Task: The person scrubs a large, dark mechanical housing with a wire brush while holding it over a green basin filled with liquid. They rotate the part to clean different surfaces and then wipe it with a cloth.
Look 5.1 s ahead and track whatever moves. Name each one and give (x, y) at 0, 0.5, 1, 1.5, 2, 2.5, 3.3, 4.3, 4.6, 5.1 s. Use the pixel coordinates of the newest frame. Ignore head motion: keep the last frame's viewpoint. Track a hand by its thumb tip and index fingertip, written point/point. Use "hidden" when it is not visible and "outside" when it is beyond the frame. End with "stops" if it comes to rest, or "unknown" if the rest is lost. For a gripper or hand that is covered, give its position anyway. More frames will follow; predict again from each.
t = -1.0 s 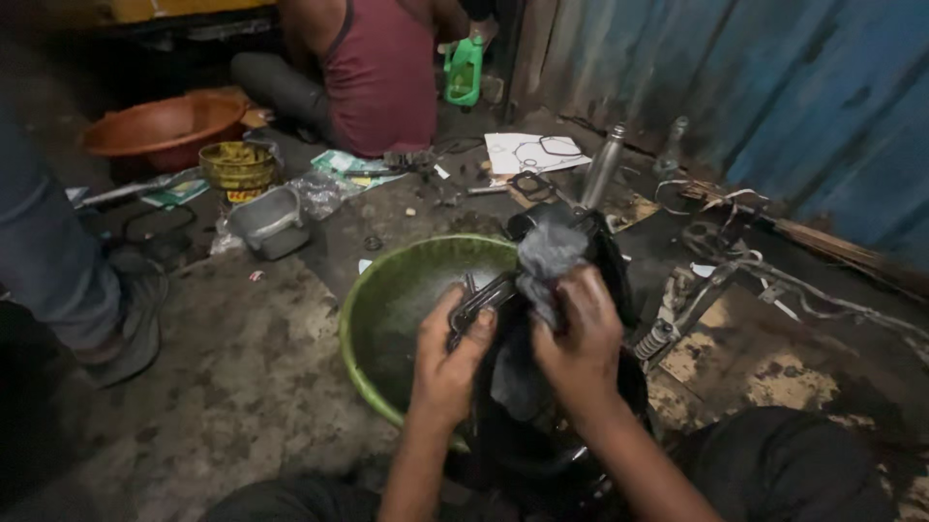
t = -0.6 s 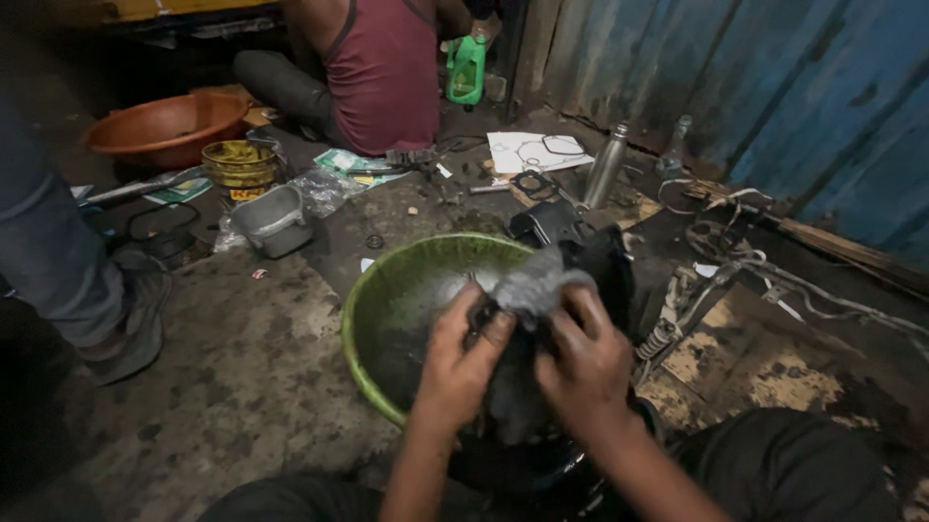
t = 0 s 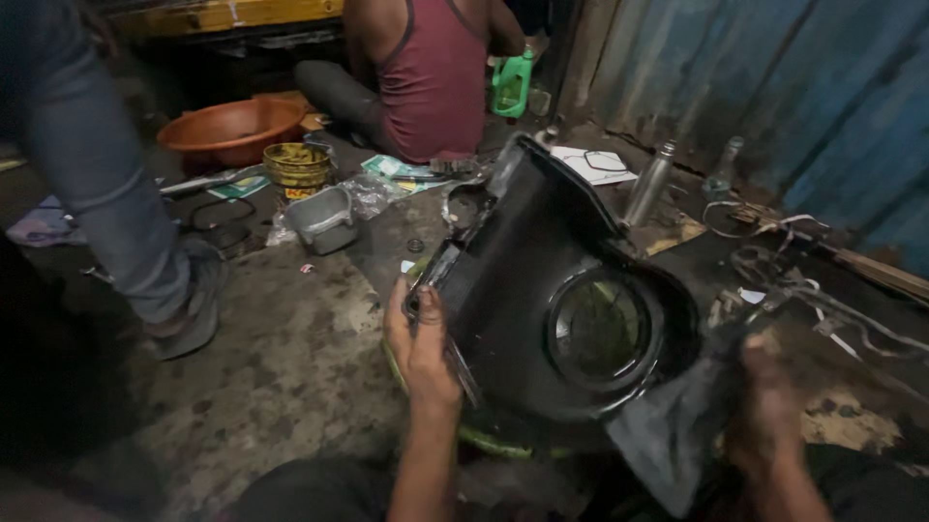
black engine fan housing: (544, 302) (540, 298) (560, 305) (640, 218) (586, 211) (624, 192) (578, 319) (532, 287) (530, 275) (538, 261)
gray cloth rag: (679, 428) (665, 395) (679, 405) (842, 232) (718, 225) (789, 232) (679, 280) (737, 306) (667, 294) (556, 320)
left hand: (429, 298)/(410, 278) (363, 291)/(412, 266) (416, 282)/(444, 281) (308, 283)/(335, 262) (289, 291)/(316, 274) (294, 291)/(326, 279) (285, 296)/(306, 284) (448, 298)/(434, 292) (453, 297)/(435, 300) (473, 299)/(457, 290)
right hand: (749, 338)/(740, 336) (692, 343)/(722, 333) (698, 356)/(715, 353) (768, 266)/(806, 252) (702, 250)/(755, 251) (709, 268)/(758, 270) (685, 290)/(714, 276) (772, 265)/(805, 236) (688, 336)/(665, 300) (603, 363)/(575, 330)

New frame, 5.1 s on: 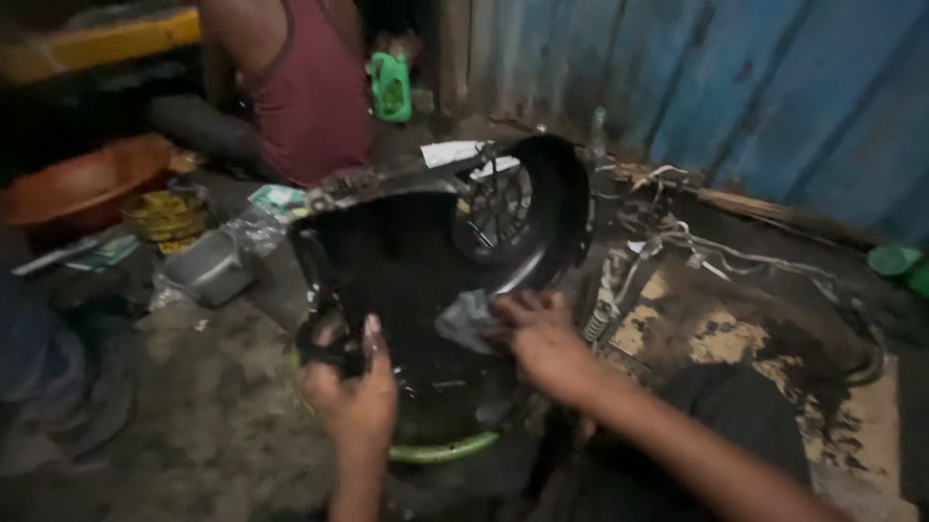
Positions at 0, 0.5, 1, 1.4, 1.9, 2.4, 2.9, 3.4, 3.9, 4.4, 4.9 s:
black engine fan housing: (436, 268) (456, 251) (448, 248) (447, 241) (406, 232) (432, 240) (424, 249) (420, 256) (441, 280) (463, 301) (454, 293)
gray cloth rag: (476, 319) (510, 290) (502, 294) (529, 291) (546, 293) (484, 323) (485, 398) (470, 348) (571, 354) (483, 264) (431, 261)
left hand: (378, 318)/(362, 312) (406, 323)/(393, 319) (393, 324)/(379, 324) (403, 327)/(380, 322) (358, 346)/(334, 336) (388, 352)/(366, 335) (388, 347)/(361, 334) (378, 343)/(354, 334) (344, 326)/(347, 328) (397, 316)/(397, 329) (410, 333)/(392, 336)
right hand: (526, 350)/(495, 325) (551, 316)/(520, 293) (527, 335)/(508, 306) (561, 328)/(550, 297) (536, 341)/(541, 306) (531, 364)/(511, 312) (511, 393)/(490, 351) (487, 414)/(475, 360) (589, 345)/(606, 313) (469, 260)/(483, 255) (445, 304)/(436, 283)

